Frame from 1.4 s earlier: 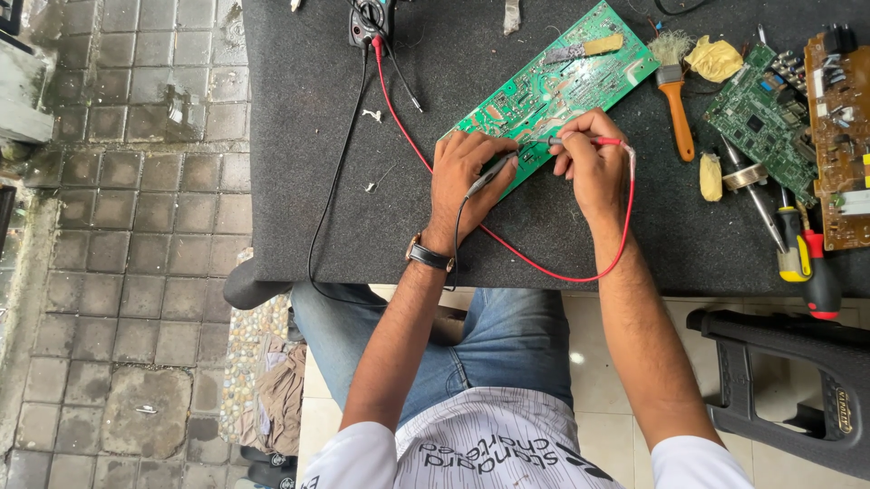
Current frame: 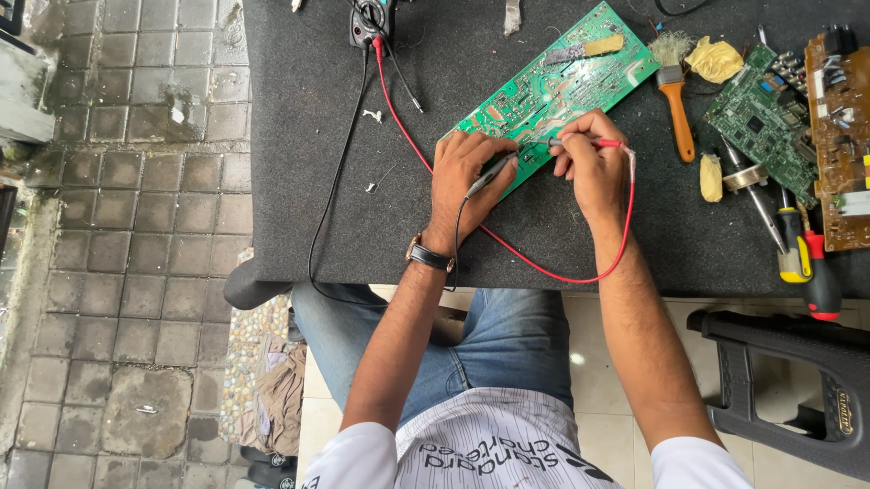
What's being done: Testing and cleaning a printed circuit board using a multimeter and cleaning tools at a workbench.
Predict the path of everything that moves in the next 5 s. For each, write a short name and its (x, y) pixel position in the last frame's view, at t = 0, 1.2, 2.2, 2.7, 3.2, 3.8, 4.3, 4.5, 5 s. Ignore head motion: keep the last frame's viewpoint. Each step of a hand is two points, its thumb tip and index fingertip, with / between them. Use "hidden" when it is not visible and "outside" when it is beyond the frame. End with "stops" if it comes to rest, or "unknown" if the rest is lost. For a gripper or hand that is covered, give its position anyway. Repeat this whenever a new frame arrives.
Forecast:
long green circuit board: (548, 101) (548, 101) (548, 101) (548, 101) (548, 101) (540, 110) (569, 128) (570, 153) (563, 159)
red multimeter probe: (585, 143) (588, 140) (395, 277) (363, 254) (376, 130) (371, 139) stops
gray multimeter probe with black lead: (488, 175) (479, 176) (371, 298) (339, 281) (368, 157) (392, 169) stops
scraper blade with yellow taped handle: (585, 50) (585, 50) (585, 50) (585, 50) (585, 50) (585, 50) (585, 50) (585, 50) (616, 158)
left hand: (517, 161)/(516, 149) (509, 154)/(511, 137) (390, 299)/(380, 253) (368, 276)/(346, 229) (359, 149)/(379, 112) (446, 212)/(460, 176) (481, 227)/(488, 202) (479, 226)/(486, 206) (477, 228)/(483, 212)
right hand: (567, 139)/(560, 141) (568, 134)/(564, 131) (404, 293)/(366, 262) (423, 287)/(391, 237) (573, 237)/(575, 201) (581, 32)/outside (623, 58)/(659, 46) (633, 103)/(668, 99) (616, 150)/(630, 139)

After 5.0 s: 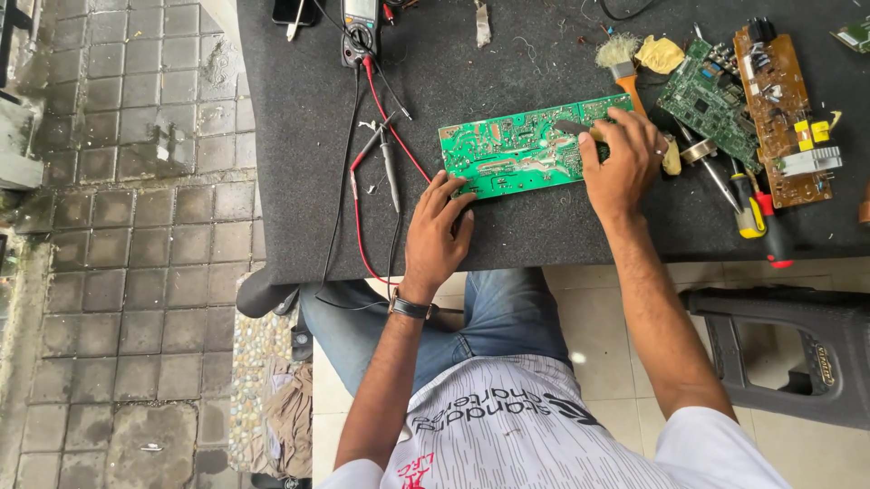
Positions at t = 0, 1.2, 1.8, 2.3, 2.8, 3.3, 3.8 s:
scraper blade with yellow taped handle: (582, 130) (599, 109) (591, 149) (575, 159) (572, 158) (574, 160) (645, 163)
left hand: (470, 211)/(475, 196) (469, 206)/(475, 194) (470, 215)/(480, 211) (474, 215)/(480, 208) (474, 213)/(482, 207) (475, 213)/(480, 208) (479, 238)/(489, 234)
right hand: (586, 134)/(596, 124) (597, 130)/(610, 136) (567, 174)/(585, 145) (571, 168)/(565, 159) (555, 169)/(554, 165) (559, 162)/(547, 166) (619, 158)/(606, 147)

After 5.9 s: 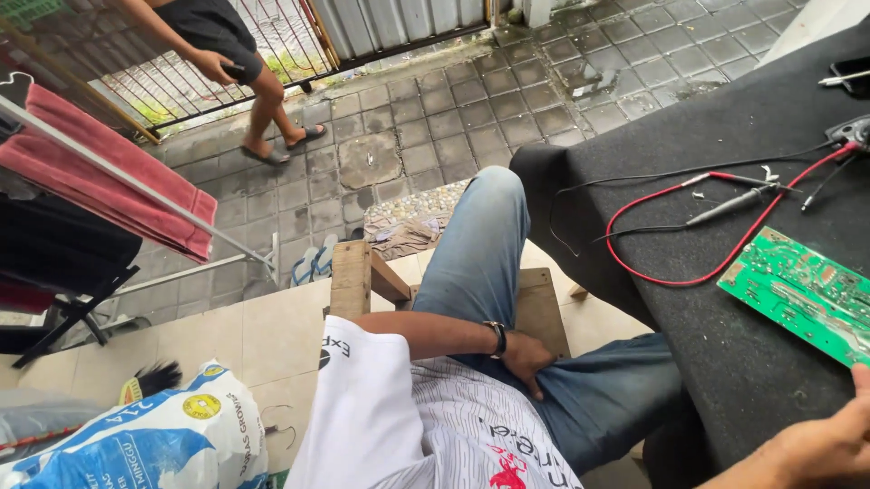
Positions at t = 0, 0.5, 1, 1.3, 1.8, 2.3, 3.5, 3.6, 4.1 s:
long green circuit board: (822, 302) (822, 302) (822, 302) (822, 302) (854, 290) outside (866, 290) (858, 291) (852, 300)
scraper blade with yellow taped handle: hidden outside outside outside outside (869, 417) (817, 338) (813, 316) (825, 322)
left hand: (538, 399)/(538, 364) (669, 266)/(655, 226) (709, 211)/(710, 200) (766, 213)/(768, 211) (790, 238)/(829, 228) (795, 248)/(844, 236) (727, 261)/(747, 256) (724, 263)/(746, 259) (692, 284)/(731, 274)
right hand: (865, 395)/(856, 372) (864, 402)/outside outside outside outside outside (819, 321)/(833, 312) (816, 300)/(830, 289) (835, 310)/(839, 299)

